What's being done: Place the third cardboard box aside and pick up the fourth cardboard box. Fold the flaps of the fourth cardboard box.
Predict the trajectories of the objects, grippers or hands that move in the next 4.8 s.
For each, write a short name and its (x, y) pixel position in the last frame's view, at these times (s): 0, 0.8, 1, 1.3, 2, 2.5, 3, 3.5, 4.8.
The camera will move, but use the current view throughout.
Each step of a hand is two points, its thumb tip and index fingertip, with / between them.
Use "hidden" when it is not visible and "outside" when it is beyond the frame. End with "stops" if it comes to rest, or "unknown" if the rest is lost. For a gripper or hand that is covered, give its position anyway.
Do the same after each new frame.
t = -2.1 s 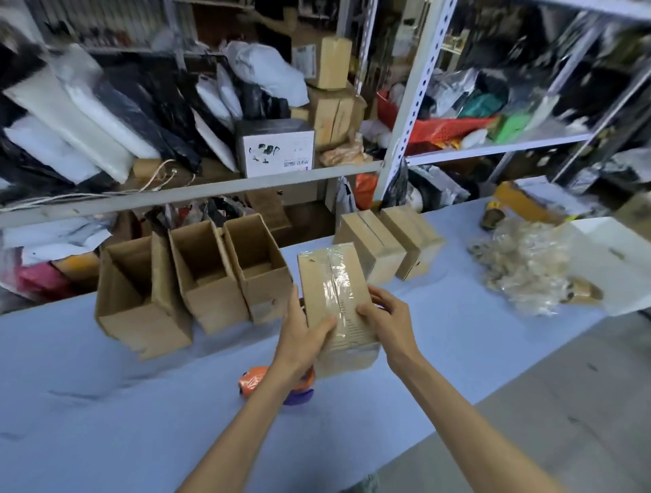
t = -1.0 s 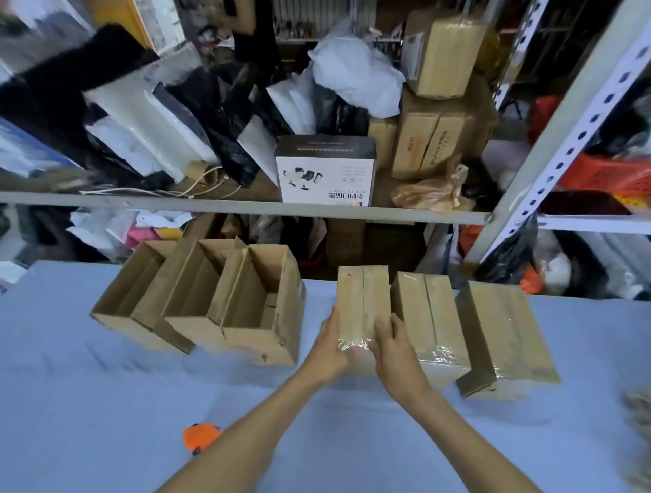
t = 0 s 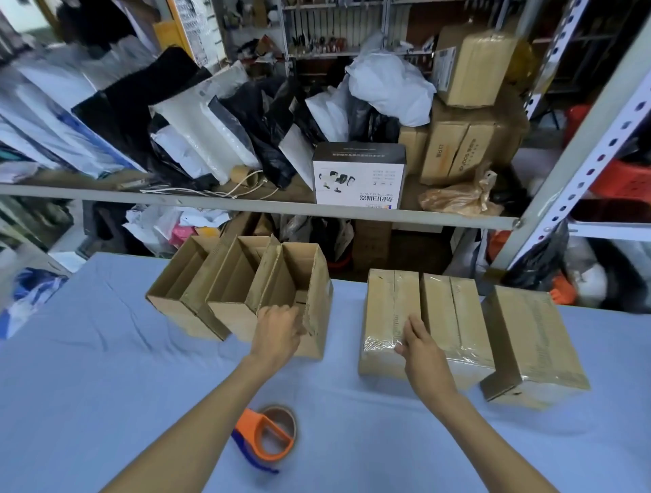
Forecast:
cardboard box with skyline print: (293, 298) (255, 358) (239, 362) (197, 372) (136, 374) (129, 397) (138, 396) stops
left hand: (290, 339)/(293, 333) (190, 378)/(191, 370) (166, 370)/(160, 365) (132, 357)/(129, 346) (77, 379)/(71, 338) (74, 388)/(76, 354) (95, 385)/(96, 348) (103, 388)/(112, 375) (99, 370)/(107, 354)
right hand: (413, 352)/(406, 322) (294, 327)/(310, 335) (285, 318)/(300, 339) (247, 366)/(240, 362) (177, 372)/(185, 359) (171, 390)/(175, 379) (169, 391)/(179, 368) (153, 393)/(172, 381) (165, 392)/(184, 374)

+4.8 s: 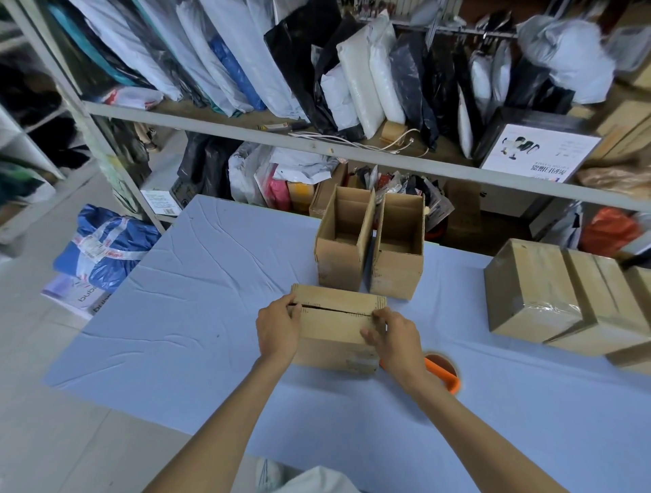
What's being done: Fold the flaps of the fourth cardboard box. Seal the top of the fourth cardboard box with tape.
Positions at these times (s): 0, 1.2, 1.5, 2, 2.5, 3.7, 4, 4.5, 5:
cardboard box with skyline print: (335, 328) (335, 324) (337, 324) (337, 325) (341, 326) (355, 338) stops
orange and blue tape dispenser: (435, 376) (435, 376) (420, 373) (422, 368) (433, 327) (377, 314) (377, 316) (379, 312) (372, 308)
left hand: (293, 301)/(291, 288) (309, 306)/(296, 305) (308, 310)/(297, 306) (307, 311)/(294, 307) (316, 308)/(300, 307) (342, 293)/(344, 295) (344, 309)/(346, 306) (346, 302)/(345, 301) (345, 294)/(345, 298)
right hand: (364, 326)/(373, 313) (385, 345)/(387, 323) (414, 400)/(429, 369) (420, 386)/(422, 368) (415, 348)/(438, 319) (374, 336)/(376, 288) (375, 339)/(376, 291) (376, 335)/(378, 286) (370, 329)/(373, 283)

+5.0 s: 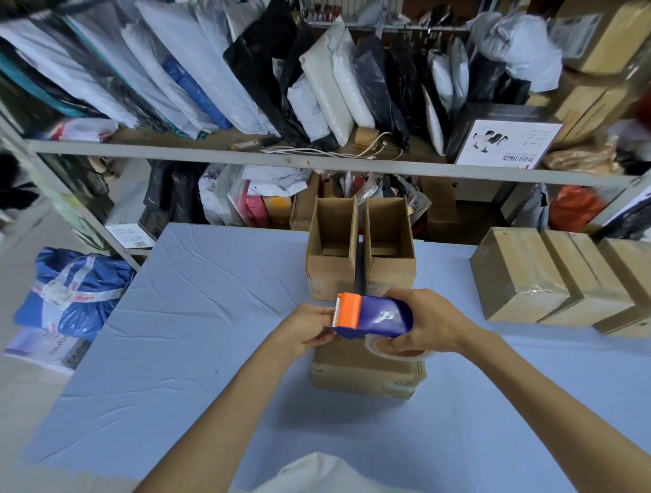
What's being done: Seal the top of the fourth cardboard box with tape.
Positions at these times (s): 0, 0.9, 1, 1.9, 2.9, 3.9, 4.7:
orange and blue tape dispenser: (376, 321) (394, 320) (397, 322) (422, 302) (389, 311) (385, 319) (383, 318)
left hand: (347, 311)/(348, 315) (291, 315)/(304, 315) (287, 316)/(299, 315) (340, 334)/(325, 291) (304, 303)/(296, 308) (314, 344)/(312, 344) (314, 344)/(313, 344)
right hand: (379, 345)/(374, 297) (392, 346)/(388, 300) (395, 344)/(390, 299) (421, 326)/(417, 287) (392, 331)/(383, 290) (388, 337)/(377, 294) (386, 335)/(375, 294)

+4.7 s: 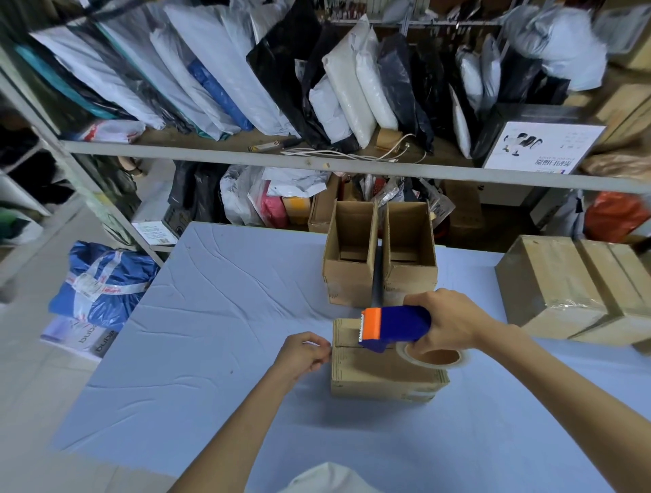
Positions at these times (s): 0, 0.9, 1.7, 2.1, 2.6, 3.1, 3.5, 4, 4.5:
cardboard box with skyline print: (386, 364) (388, 367) (383, 368) (367, 363) (366, 362) (373, 355) (343, 354) (333, 353) (341, 350)
orange and blue tape dispenser: (402, 329) (403, 331) (394, 335) (374, 331) (385, 338) (446, 349) (409, 347) (398, 342) (446, 351)
left hand: (329, 350)/(328, 350) (352, 339)/(336, 340) (345, 343)/(332, 351) (333, 331)/(322, 341) (330, 335)/(323, 334) (331, 330)/(326, 326) (301, 337)/(294, 329) (356, 347)/(358, 343) (356, 351)/(360, 341)
right hand: (404, 347)/(394, 303) (403, 347)/(394, 304) (394, 350)/(383, 304) (369, 343)/(368, 306) (384, 357)/(377, 314) (442, 369)/(439, 334) (409, 365)/(402, 325) (397, 362)/(390, 319) (443, 375)/(440, 343)

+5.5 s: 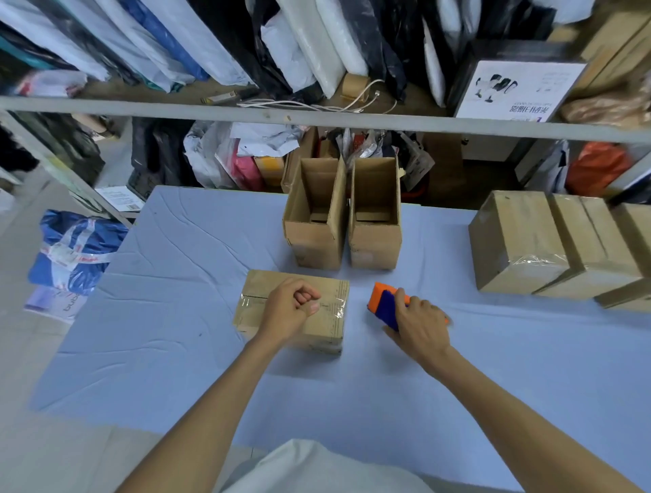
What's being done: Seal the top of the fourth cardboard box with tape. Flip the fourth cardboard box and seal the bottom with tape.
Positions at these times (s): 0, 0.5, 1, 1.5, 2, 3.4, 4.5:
cardboard box with skyline print: (292, 310) (293, 312) (296, 311) (295, 311) (301, 315) (316, 334) (288, 339)
orange and blue tape dispenser: (395, 308) (398, 316) (399, 328) (399, 328) (399, 328) (399, 328) (377, 303)
left hand: (316, 306)/(318, 297) (316, 306)/(319, 298) (299, 301)/(315, 293) (263, 292)/(242, 286) (253, 306)/(243, 302) (297, 333)/(281, 295) (267, 331)/(252, 292)
right hand: (393, 350)/(411, 312) (402, 348)/(404, 317) (341, 303)/(347, 316) (338, 297)/(349, 308) (337, 303)/(337, 308) (338, 341)/(347, 306) (384, 327)/(387, 305)

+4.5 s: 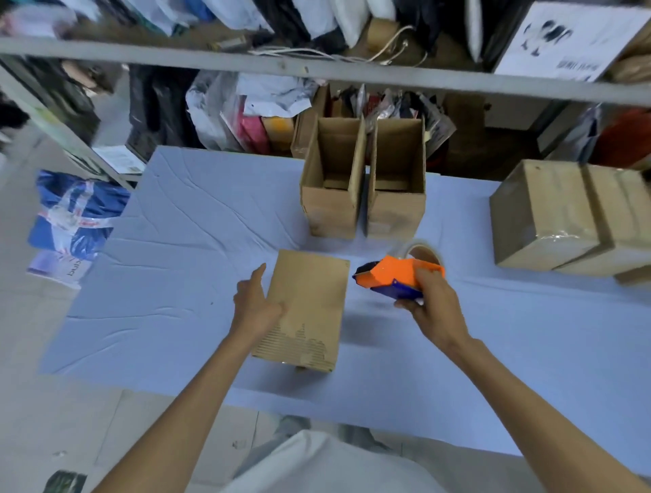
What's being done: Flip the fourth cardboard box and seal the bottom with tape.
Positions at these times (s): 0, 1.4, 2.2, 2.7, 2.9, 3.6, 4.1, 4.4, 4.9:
cardboard box with skyline print: (303, 310) (303, 319) (303, 319) (303, 319) (303, 319) (303, 319) (305, 318) (307, 317) (331, 311)
orange and blue tape dispenser: (403, 275) (361, 275) (436, 260) (438, 259) (436, 258) (434, 261) (431, 262) (427, 263) (423, 261)
left hand: (284, 301)/(268, 262) (311, 262)/(325, 265) (321, 248)/(321, 247) (329, 245)/(325, 247) (333, 250)/(327, 252) (328, 252)/(324, 256) (330, 251)/(317, 225) (349, 266)/(302, 228) (360, 282)/(331, 238)
right hand: (403, 300)/(409, 278) (358, 302)/(366, 258) (431, 286)/(453, 265) (432, 285)/(444, 258) (430, 283)/(440, 254) (428, 284)/(438, 257) (427, 285)/(434, 256) (423, 286)/(428, 252) (419, 282)/(424, 241)

